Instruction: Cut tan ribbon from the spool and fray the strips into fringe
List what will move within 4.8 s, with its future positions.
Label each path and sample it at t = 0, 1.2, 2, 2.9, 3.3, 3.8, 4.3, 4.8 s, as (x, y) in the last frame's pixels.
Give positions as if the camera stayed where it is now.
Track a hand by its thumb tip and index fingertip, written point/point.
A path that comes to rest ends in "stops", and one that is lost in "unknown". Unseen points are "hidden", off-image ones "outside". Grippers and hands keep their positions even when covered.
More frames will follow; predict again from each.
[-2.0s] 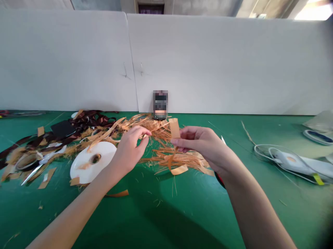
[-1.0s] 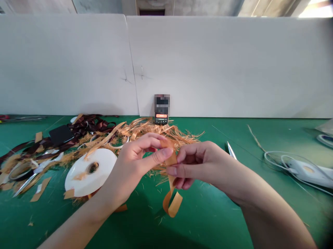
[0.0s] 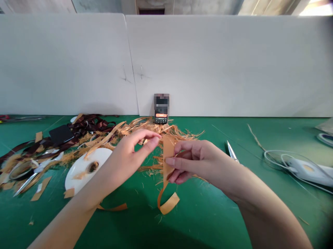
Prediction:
tan ribbon strip: (166, 178) (161, 175) (162, 175) (165, 173) (165, 172) (171, 180) (169, 180) (159, 177)
left hand: (157, 138)/(162, 140) (170, 152)/(169, 161) (171, 152)/(167, 159) (170, 153)/(166, 162) (169, 150)/(166, 158) (171, 150)/(165, 158) (170, 149)/(166, 156) (170, 150)/(164, 158)
right hand: (161, 160)/(171, 166) (176, 145)/(183, 132) (186, 135)/(194, 122) (176, 144)/(184, 129) (172, 140)/(180, 126) (178, 134)/(183, 126) (194, 124)/(202, 120) (193, 127)/(200, 125)

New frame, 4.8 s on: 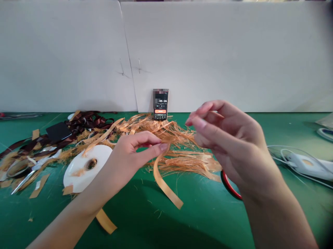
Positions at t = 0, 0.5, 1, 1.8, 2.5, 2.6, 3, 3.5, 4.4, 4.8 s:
tan ribbon strip: (157, 173) (151, 163) (150, 162) (147, 166) (155, 168) (155, 168) (153, 168) (154, 170) (165, 173) (164, 173)
left hand: (168, 145)/(163, 154) (166, 141)/(165, 146) (167, 142)/(166, 148) (168, 142)/(168, 146) (169, 141)/(170, 145) (168, 140)/(169, 142) (166, 139)/(168, 139) (167, 140)/(168, 141) (177, 133)/(180, 137) (179, 136)/(180, 134)
right hand: (193, 120)/(201, 118) (188, 133)/(187, 138) (235, 90)/(222, 125) (183, 133)/(186, 142) (209, 124)/(203, 127) (204, 131)/(189, 133) (181, 138)/(182, 150) (206, 116)/(207, 130) (185, 145)/(192, 149) (224, 103)/(222, 111)

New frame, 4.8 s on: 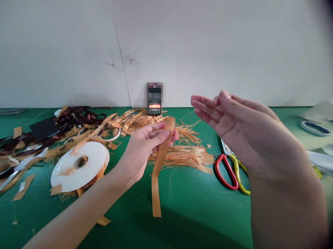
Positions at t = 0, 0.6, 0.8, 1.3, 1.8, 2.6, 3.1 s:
left hand: (172, 129)/(173, 128) (167, 127)/(167, 126) (166, 127)/(166, 125) (167, 128)/(167, 126) (165, 126)/(166, 125) (161, 126)/(156, 125) (160, 126)/(159, 127)
right hand: (218, 93)/(216, 101) (179, 139)/(187, 143) (192, 112)/(196, 126) (182, 121)/(190, 135) (199, 102)/(196, 115) (181, 121)/(189, 134) (192, 115)/(194, 138)

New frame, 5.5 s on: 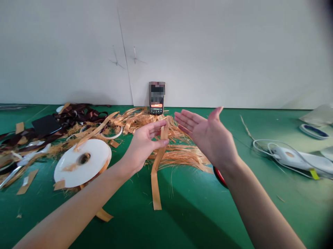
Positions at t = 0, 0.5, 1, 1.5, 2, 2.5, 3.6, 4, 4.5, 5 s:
left hand: (171, 141)/(168, 122) (170, 140)/(167, 120) (168, 138)/(164, 119) (170, 140)/(168, 122) (170, 140)/(166, 120) (171, 140)/(168, 119) (169, 139)/(164, 119) (168, 138)/(162, 118) (166, 137)/(161, 117) (165, 137)/(161, 119)
right hand: (218, 104)/(178, 108) (198, 114)/(172, 135) (216, 108)/(170, 152) (236, 102)/(174, 127) (226, 104)/(172, 116) (222, 104)/(177, 113) (205, 108)/(176, 118) (196, 116)/(170, 158) (198, 115)/(165, 156) (210, 110)/(169, 158)

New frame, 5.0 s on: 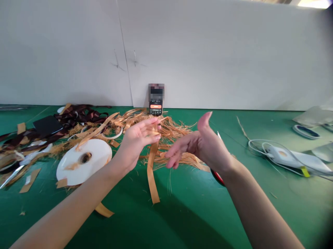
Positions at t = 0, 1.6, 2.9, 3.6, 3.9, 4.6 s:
left hand: (163, 136)/(159, 119) (163, 132)/(154, 124) (159, 132)/(160, 121) (162, 135)/(163, 120) stops
right hand: (203, 111)/(167, 155) (212, 96)/(179, 99) (212, 89)/(189, 111) (196, 100)/(166, 149) (193, 97)/(163, 109) (208, 88)/(161, 110)

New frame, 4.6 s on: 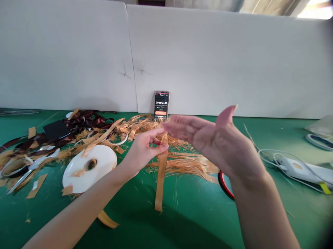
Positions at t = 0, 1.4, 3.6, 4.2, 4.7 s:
tan ribbon strip: (162, 168) (160, 166) (157, 162) stops
right hand: (222, 104)/(171, 123) (222, 106)/(180, 110) (223, 103)/(175, 118) (211, 109)/(170, 142) (229, 103)/(172, 134)

